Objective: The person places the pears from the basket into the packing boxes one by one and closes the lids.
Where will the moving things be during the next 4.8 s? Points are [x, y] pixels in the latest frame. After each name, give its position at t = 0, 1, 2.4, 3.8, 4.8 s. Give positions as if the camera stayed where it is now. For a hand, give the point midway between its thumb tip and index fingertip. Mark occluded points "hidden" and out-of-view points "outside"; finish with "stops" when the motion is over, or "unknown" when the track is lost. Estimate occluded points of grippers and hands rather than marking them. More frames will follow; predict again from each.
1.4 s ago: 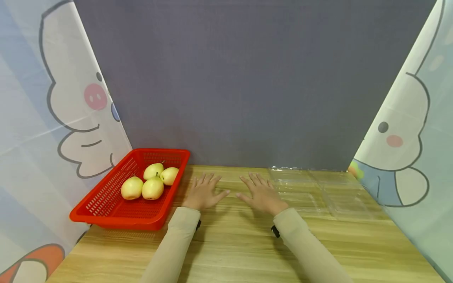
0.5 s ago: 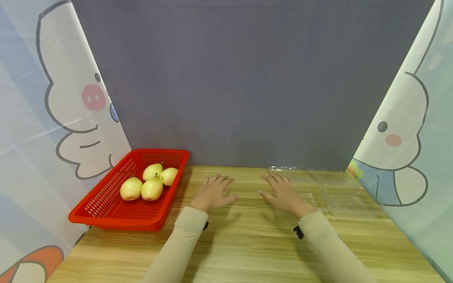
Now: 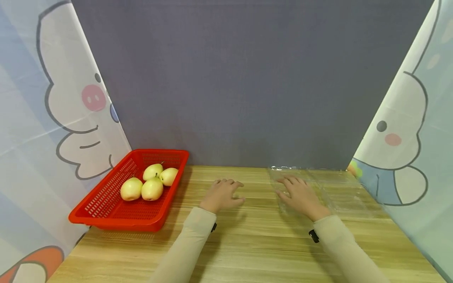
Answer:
clear plastic clamshell box: [297, 191] [297, 191] [296, 190] [290, 190] [279, 190]
left hand: [244, 196] [271, 197] [283, 196] [274, 196] [262, 191]
right hand: [278, 189] [311, 193] [319, 192] [315, 192] [304, 190]

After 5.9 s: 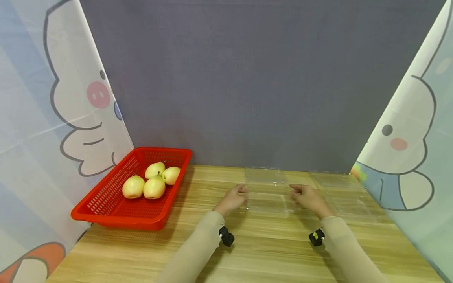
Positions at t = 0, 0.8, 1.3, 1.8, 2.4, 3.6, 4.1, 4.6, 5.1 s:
clear plastic clamshell box: [267, 192] [259, 192] [252, 192] [247, 192] stops
left hand: [247, 192] [237, 192] [230, 192] [225, 193] [222, 194] [224, 190] [219, 177] [197, 164] [174, 160]
right hand: [293, 193] [283, 192] [276, 191] [270, 192] [268, 195] stops

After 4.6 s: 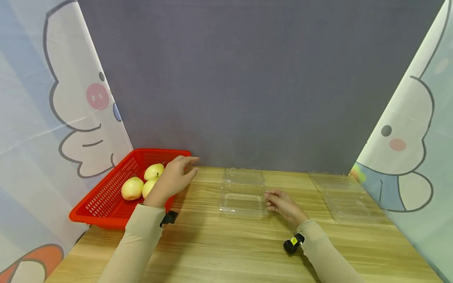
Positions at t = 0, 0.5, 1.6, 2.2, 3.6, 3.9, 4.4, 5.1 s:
left hand: [196, 166] [173, 161] [156, 175] [154, 184] [156, 190] [156, 192] [156, 193] [155, 189]

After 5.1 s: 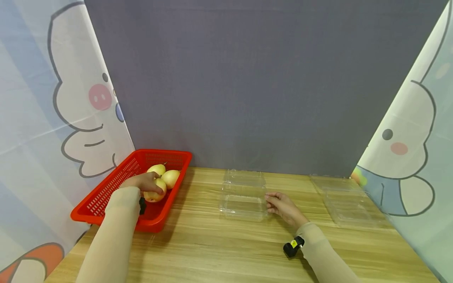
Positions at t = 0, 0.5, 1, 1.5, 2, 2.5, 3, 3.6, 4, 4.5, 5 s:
yellow pear: [155, 190] [153, 186] [157, 182] [165, 176] [179, 176] [193, 178] [213, 183] [233, 192] [239, 195] [249, 199] [252, 201]
left hand: [156, 190] [155, 185] [159, 180] [167, 175] [181, 175] [196, 179] [217, 184] [240, 191] [247, 195] [257, 198] [260, 201]

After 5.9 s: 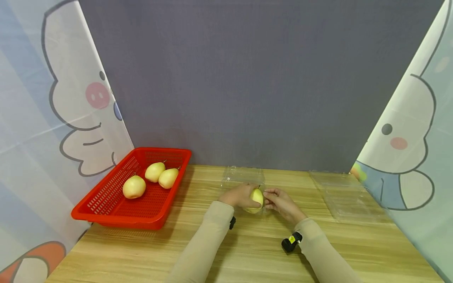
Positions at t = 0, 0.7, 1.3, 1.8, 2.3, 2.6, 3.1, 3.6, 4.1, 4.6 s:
left hand: [261, 199] [261, 196] [253, 191] [244, 186] [226, 175] [215, 170] [193, 167] [175, 169] [170, 172] [170, 172]

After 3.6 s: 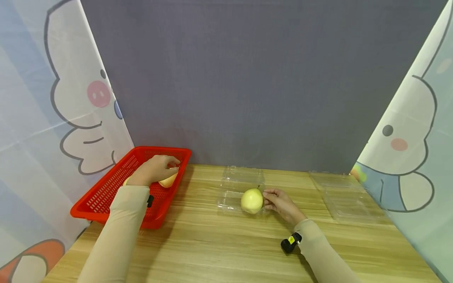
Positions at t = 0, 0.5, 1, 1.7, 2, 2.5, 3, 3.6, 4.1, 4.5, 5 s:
yellow pear: [168, 180] [168, 180] [168, 180] [167, 178] [167, 179] [165, 183] [163, 186] [162, 185] [162, 180] [164, 175] [167, 170]
left hand: [174, 168] [169, 171] [169, 172] [169, 175] [169, 178] [167, 182] [167, 185] [167, 185] [166, 180] [168, 176] [170, 169]

